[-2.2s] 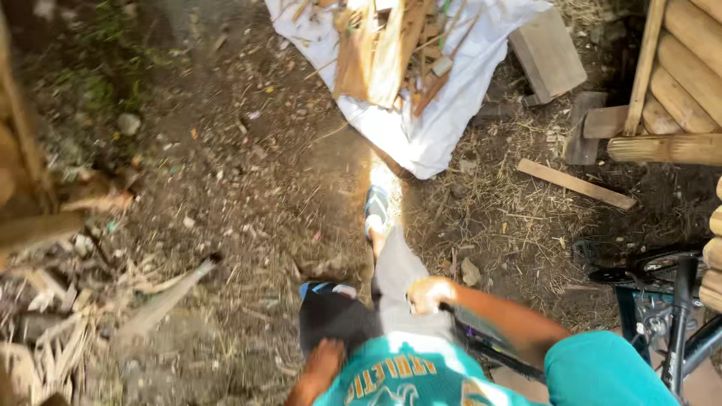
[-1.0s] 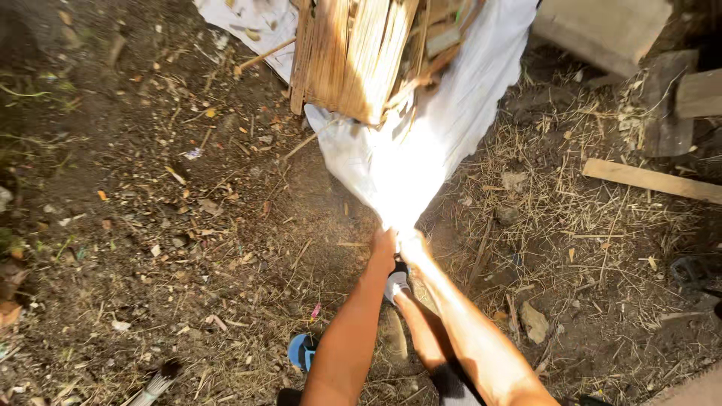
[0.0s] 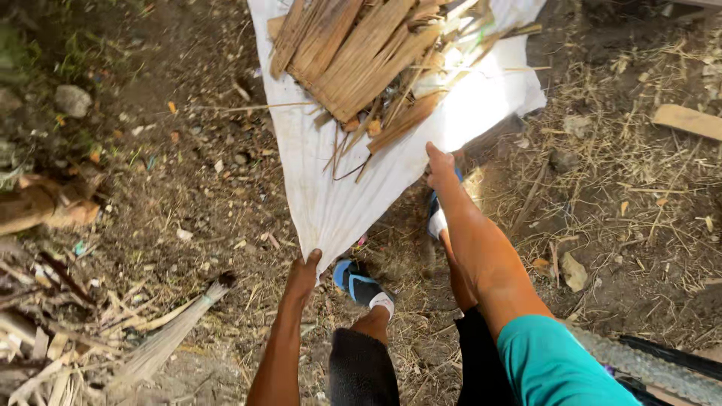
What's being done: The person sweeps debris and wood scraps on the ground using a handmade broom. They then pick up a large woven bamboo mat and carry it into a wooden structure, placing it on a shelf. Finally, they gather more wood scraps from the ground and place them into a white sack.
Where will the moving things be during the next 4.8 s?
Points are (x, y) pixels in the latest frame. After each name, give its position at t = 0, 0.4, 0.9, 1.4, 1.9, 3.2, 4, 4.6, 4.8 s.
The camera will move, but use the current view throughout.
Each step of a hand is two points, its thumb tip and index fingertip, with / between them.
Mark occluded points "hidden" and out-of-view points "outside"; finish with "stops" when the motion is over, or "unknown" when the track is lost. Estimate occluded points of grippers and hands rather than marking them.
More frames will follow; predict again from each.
white sack loaded with scraps: (378, 101) (329, 197) (293, 308) (294, 348) (271, 377) (270, 319) (213, 356) stops
handmade stick broom: (171, 333) (171, 333) (171, 333) (171, 333) (171, 333) (171, 333) (163, 336) (119, 367) (121, 398)
left hand: (320, 245)/(322, 247) (288, 282)/(287, 282) (274, 338)/(271, 338) (263, 378)/(259, 378) (254, 386)/(248, 385) (248, 371)/(246, 365) outside outside outside
right hand: (420, 127)/(421, 137) (401, 213)/(410, 219) (372, 282)/(387, 287) (362, 327)/(379, 329) (351, 351)/(360, 360) (297, 318)/(310, 311) (196, 304)/(177, 292) (166, 336)/(143, 323) (161, 373)/(149, 358)

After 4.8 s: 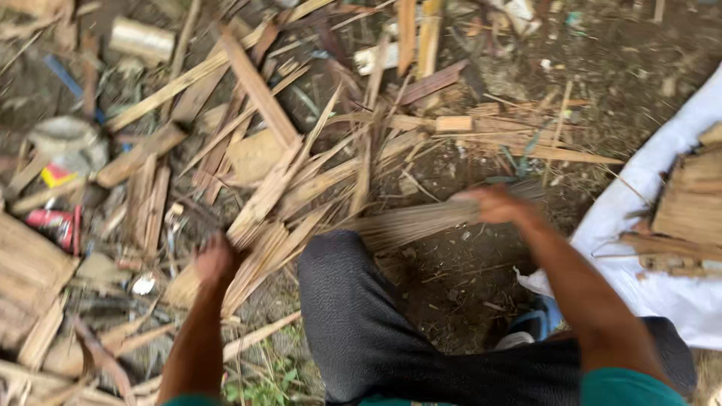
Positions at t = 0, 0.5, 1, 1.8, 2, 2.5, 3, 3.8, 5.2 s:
handmade stick broom: (423, 220) (373, 241) stops
ribbed split bamboo slab: (243, 254) (226, 146) (235, 133) (253, 134) (279, 186) (281, 191) (208, 233) (486, 132) (686, 213)
bunch of thin bamboo strips: (502, 122) (502, 122) (514, 128) (470, 77) (321, 139) (288, 154) (243, 147) (609, 154) (676, 234)
left hand: (247, 246)/(215, 227) (222, 143)/(211, 126) (246, 147)/(197, 123) (254, 150)/(251, 147) (284, 197)/(271, 189) (289, 210)/(280, 208) (219, 251)/(210, 237) (521, 153)/(509, 120) (388, 246)/(395, 212)
right hand: (471, 223)/(451, 198) (471, 147)/(483, 128) (500, 151)/(511, 105) (479, 106)/(479, 80) (390, 138)/(378, 115) (338, 185)/(320, 134) (355, 163)/(342, 134) (510, 178)/(489, 162) (664, 218)/(664, 227)

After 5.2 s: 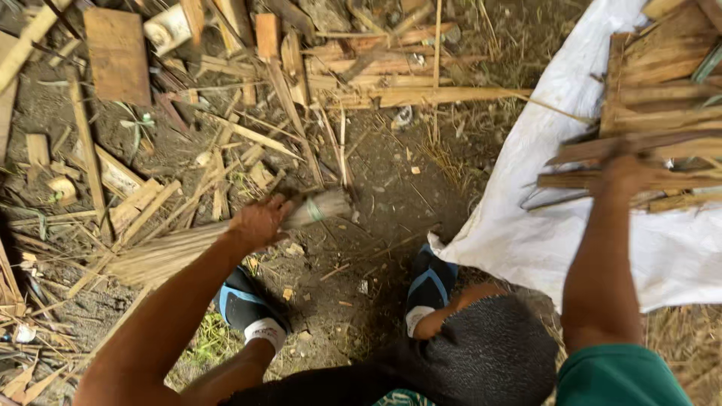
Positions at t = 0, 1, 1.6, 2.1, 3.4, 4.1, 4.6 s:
rectangular wooden board: (117, 56) (117, 56) (108, 22) (262, 28) (294, 48) (513, 89) hidden
bunch of broad bamboo scraps: (384, 73) (384, 73) outside outside (368, 25) (596, 140) hidden
left hand: (292, 238)/(297, 197) (152, 81)/(77, 52) (118, 38)/(120, 30) (257, 42)/outside (296, 65)/(318, 65) (529, 117)/(512, 97) (629, 14)/outside
right hand: (641, 127)/(649, 138) (380, 120)/(379, 36) (466, 37)/outside (391, 43)/(409, 9) (346, 71)/(339, 67) (531, 156)/(522, 136) outside

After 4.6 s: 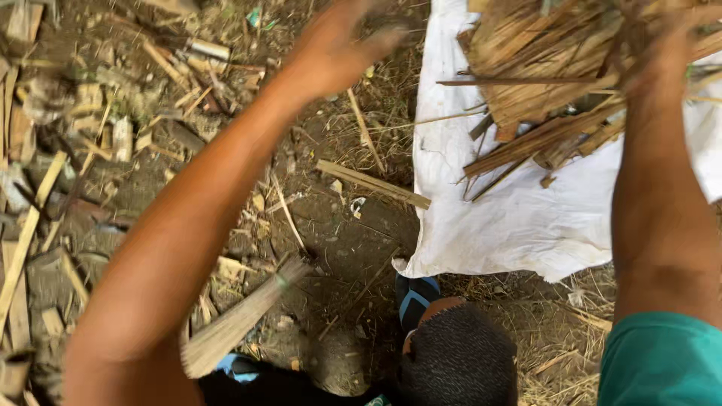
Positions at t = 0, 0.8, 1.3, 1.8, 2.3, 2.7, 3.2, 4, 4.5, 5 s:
handmade stick broom: (243, 316) (243, 316) (243, 316) (255, 327) (272, 319) (265, 274) (265, 160) outside outside (112, 49)
flat bamboo stick: (372, 184) (469, 94) (432, 23) (432, 23) (432, 23) (432, 23) (432, 23) hidden hidden hidden
short angled bamboo tube: hidden hidden hidden hidden hidden hidden outside outside (78, 90) (72, 143)
left hand: (400, 49)/(384, 10) (219, 289)/(225, 274) (219, 164)/(212, 143) (257, 147)/(236, 120) (204, 134)/(227, 139) (143, 173)/(174, 166) (84, 132)/(108, 117) (163, 189)/(161, 182) (147, 175)/(147, 168) (160, 181)/(159, 174)
right hand: (645, 22)/(647, 18) (511, 95)/(506, 101) (305, 281)/(279, 271) (361, 308)/(333, 282) (381, 313)/(370, 284) (405, 261)/(387, 226) (403, 221)/(403, 175) outside outside (270, 99)/(251, 41)

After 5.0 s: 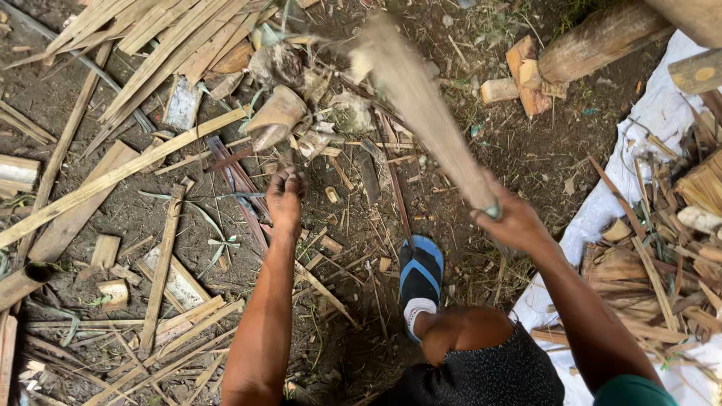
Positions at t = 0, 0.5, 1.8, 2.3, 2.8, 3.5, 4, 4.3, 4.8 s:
handmade stick broom: (426, 118) (494, 219) (459, 269) (444, 359) (381, 251) outside (391, 3) outside outside
dark reddish thin strips: (395, 180) (395, 180) (244, 208) (245, 207) (226, 189) (128, 160) (175, 232) stops
left hand: (293, 176)/(295, 169) (372, 228)/(399, 209) (304, 284)/(313, 269) (309, 302)/(320, 272) (274, 247)/(273, 251) (266, 196)/(261, 191) (292, 140)/(292, 139) (313, 114)/(309, 111) (309, 118)/(307, 109)
right hand: (473, 214)/(488, 165) (525, 319)/(542, 282) (457, 354)/(466, 341) outside/(463, 398) (460, 359)/(460, 317) (479, 43)/(504, 20) (486, 83)/(488, 37) outside (487, 2)/outside

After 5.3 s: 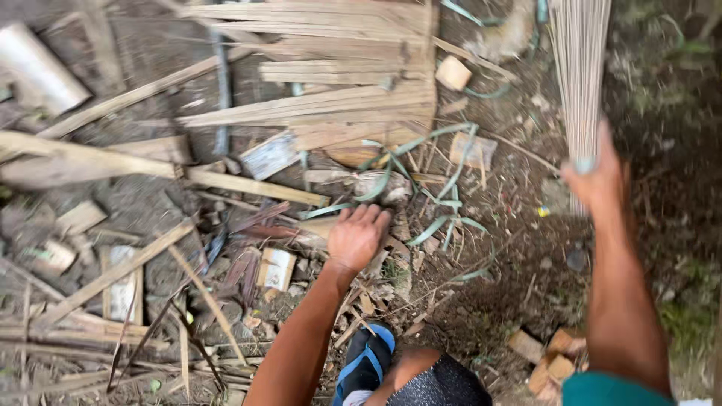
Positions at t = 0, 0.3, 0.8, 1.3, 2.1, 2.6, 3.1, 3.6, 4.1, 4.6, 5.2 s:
handmade stick broom: (580, 79) (639, 99) (546, 54) (449, 142) (505, 221) (384, 289) (349, 265) (480, 183) (378, 225) (403, 161) (238, 313)
short angled bamboo tube: (319, 232) (319, 232) (319, 232) (319, 232) (250, 283) (177, 313) (197, 302) (191, 302) (193, 282) (269, 199) (380, 167)
fan-shaped split bamboo mat: (333, 73) (333, 73) (333, 73) (306, 74) (294, 67) (239, 93) stops
left hand: (381, 227)/(382, 219) (385, 218)/(388, 207) (382, 215)/(385, 202) (389, 219)/(387, 205) (247, 225)/(264, 214) (175, 252)/(187, 220) (206, 245)/(210, 221) (202, 247)/(201, 222) (200, 234)/(195, 209) (238, 177)/(230, 146) outside
right hand: (572, 166)/(614, 117) (583, 175)/(646, 137) (549, 155)/(586, 98) (467, 255)/(493, 208) (491, 309)/(530, 271) (449, 400)/(460, 352) (427, 380)/(428, 355) (449, 266)/(484, 230) (420, 349)/(438, 301) (426, 311)/(453, 267) (344, 309)/(321, 270)

